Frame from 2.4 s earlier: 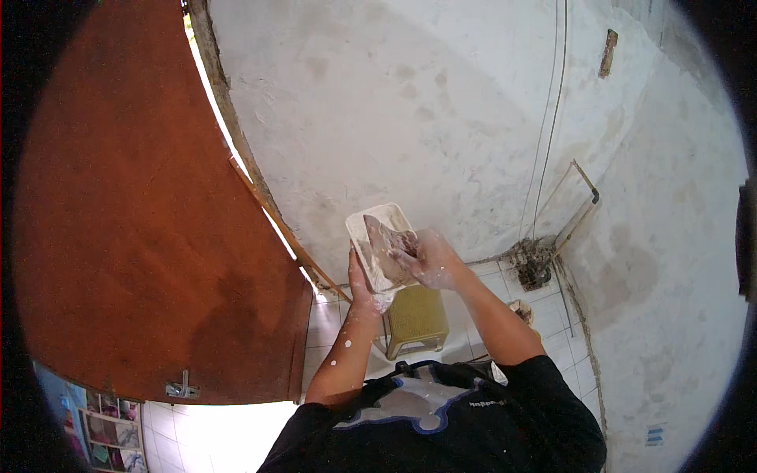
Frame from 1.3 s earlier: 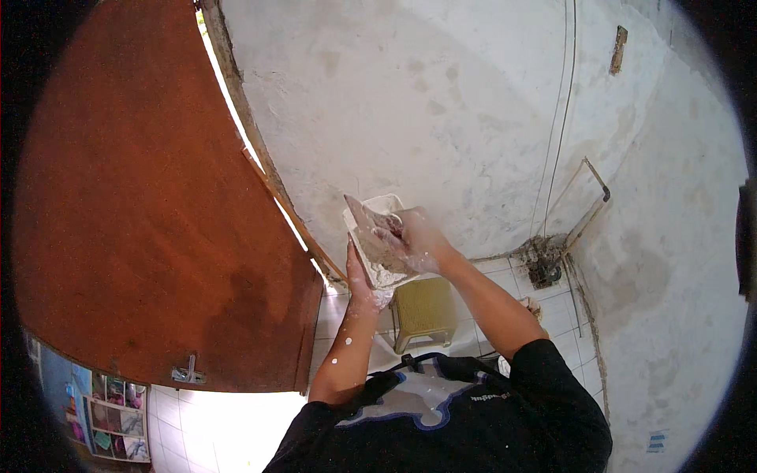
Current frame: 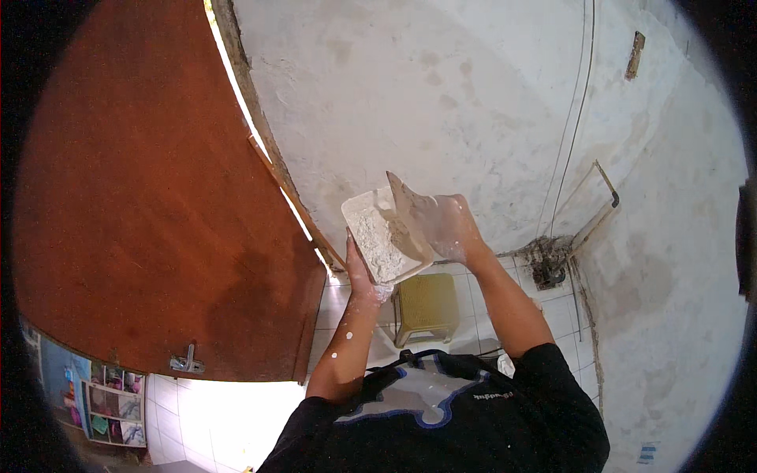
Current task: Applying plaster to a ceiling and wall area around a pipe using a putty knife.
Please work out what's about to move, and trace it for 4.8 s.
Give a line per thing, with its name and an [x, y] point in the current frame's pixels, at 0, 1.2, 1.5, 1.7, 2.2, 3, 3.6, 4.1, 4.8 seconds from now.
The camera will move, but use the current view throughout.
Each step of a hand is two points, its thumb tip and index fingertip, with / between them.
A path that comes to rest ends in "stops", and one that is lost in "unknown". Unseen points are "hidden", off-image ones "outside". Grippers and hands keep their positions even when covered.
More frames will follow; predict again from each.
white plastic plaster tub: [387, 234] [386, 236] [384, 234] [375, 233] [397, 228] [368, 223] [368, 224] [368, 224] [379, 233]
flat putty knife: [410, 212] [396, 222] [383, 218] [381, 232] [375, 204] [381, 206] [362, 203] [365, 241] [379, 194]
left hand: [350, 231]/[373, 216] [351, 229]/[380, 217] [355, 228]/[381, 215] [346, 230]/[370, 214] [358, 230]/[384, 212] [339, 223]/[363, 204] unknown
right hand: [417, 213]/[427, 214] [407, 230]/[415, 230] [390, 221]/[405, 224] [391, 239]/[403, 241] [378, 204]/[388, 199] [390, 219]/[401, 217] [365, 211]/[374, 205] [379, 253]/[380, 235] [391, 210]/[393, 197]

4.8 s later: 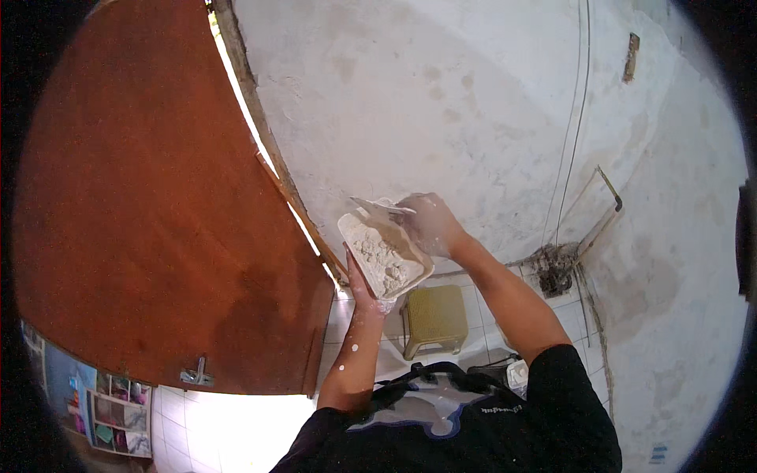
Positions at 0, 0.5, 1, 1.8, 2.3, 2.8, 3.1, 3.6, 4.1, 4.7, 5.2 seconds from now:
white plastic plaster tub: [386, 248] [360, 245] [380, 247] [375, 251] [362, 252] [365, 243] [383, 228] [381, 208] [388, 187] [376, 169] [381, 166]
flat putty knife: [384, 210] [373, 222] [373, 221] [365, 213] [356, 210] [364, 239] [377, 180] [387, 204] [372, 158] [358, 132] [360, 143]
left hand: [344, 248]/[369, 229] [324, 250]/[342, 230] [341, 244]/[364, 228] [339, 242]/[364, 230] [325, 239]/[351, 229] [330, 237]/[359, 227] [351, 216]/[374, 204] [357, 209]/[373, 195] [356, 190]/[372, 177] [348, 169]/[360, 158] [351, 170]/[368, 158]
right hand: [396, 226]/[398, 214] [390, 232]/[396, 229] [383, 226]/[383, 217] [378, 226]/[373, 212] [371, 218]/[366, 213] [380, 251]/[378, 239] [382, 192]/[390, 197] [396, 207]/[405, 207] [377, 163]/[384, 163] [361, 138]/[367, 142] [363, 152]/[372, 144]

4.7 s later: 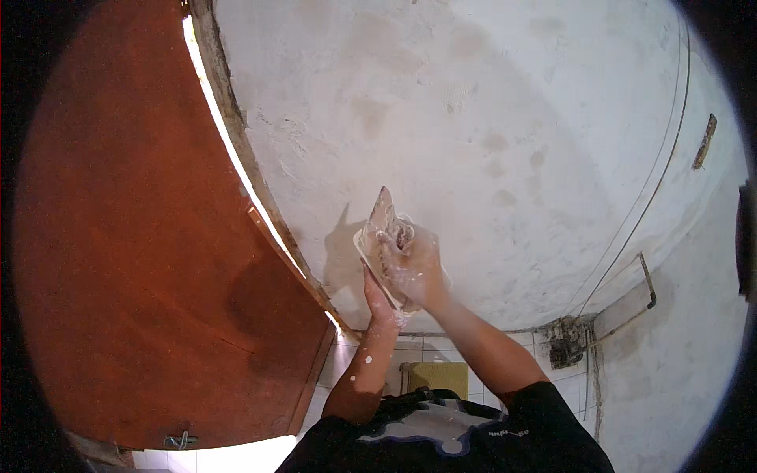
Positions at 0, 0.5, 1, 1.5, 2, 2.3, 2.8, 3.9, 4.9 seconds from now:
white plastic plaster tub: [400, 263] [408, 258] [388, 252] [387, 259] [390, 268] [394, 268] [394, 263] [394, 275] [431, 299]
flat putty knife: [383, 225] [384, 234] [391, 255] [384, 266] [395, 228] [402, 244] [421, 260] [403, 258] [463, 286]
left hand: [363, 260]/[382, 240] [368, 260]/[392, 243] [355, 252]/[378, 234] [354, 259]/[381, 241] [350, 261]/[374, 242] [355, 264]/[376, 246] [361, 260]/[382, 240] [358, 267]/[384, 248] [393, 289]/[423, 273]
right hand: [386, 238]/[393, 239] [386, 250]/[400, 235] [405, 271]/[411, 260] [395, 275]/[394, 255] [411, 238]/[414, 228] [423, 260]/[418, 243] [423, 271]/[433, 268] [421, 274]/[425, 267] [471, 303]/[471, 293]

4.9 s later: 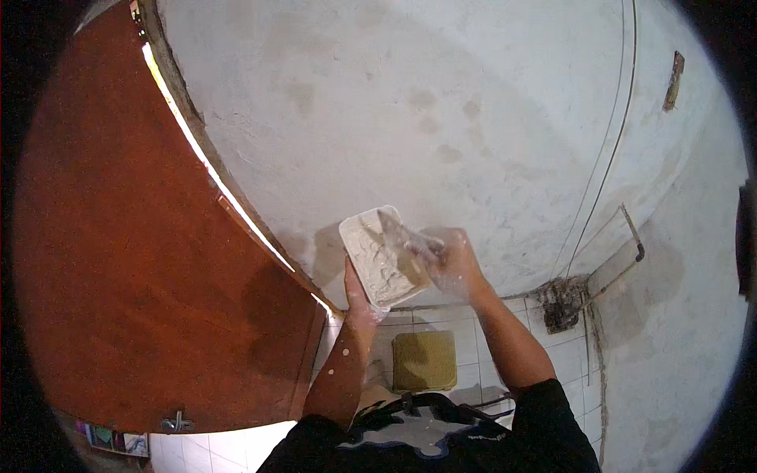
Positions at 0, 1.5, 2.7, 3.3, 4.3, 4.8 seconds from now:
white plastic plaster tub: [384, 257] [435, 272] [441, 270] [452, 274] [450, 280] [455, 280]
flat putty knife: [406, 238] [441, 246] [438, 304] [455, 286] [471, 247] [476, 287]
left hand: [346, 250]/[374, 233] [402, 259]/[428, 250] [407, 260]/[440, 250] [425, 260]/[454, 254] [414, 263]/[444, 253] [419, 264]/[446, 252]
right hand: [415, 253]/[416, 244] [457, 263]/[454, 249] [462, 306]/[453, 297] [469, 287]/[463, 274] [487, 266]/[479, 254] [494, 299]/[488, 285]

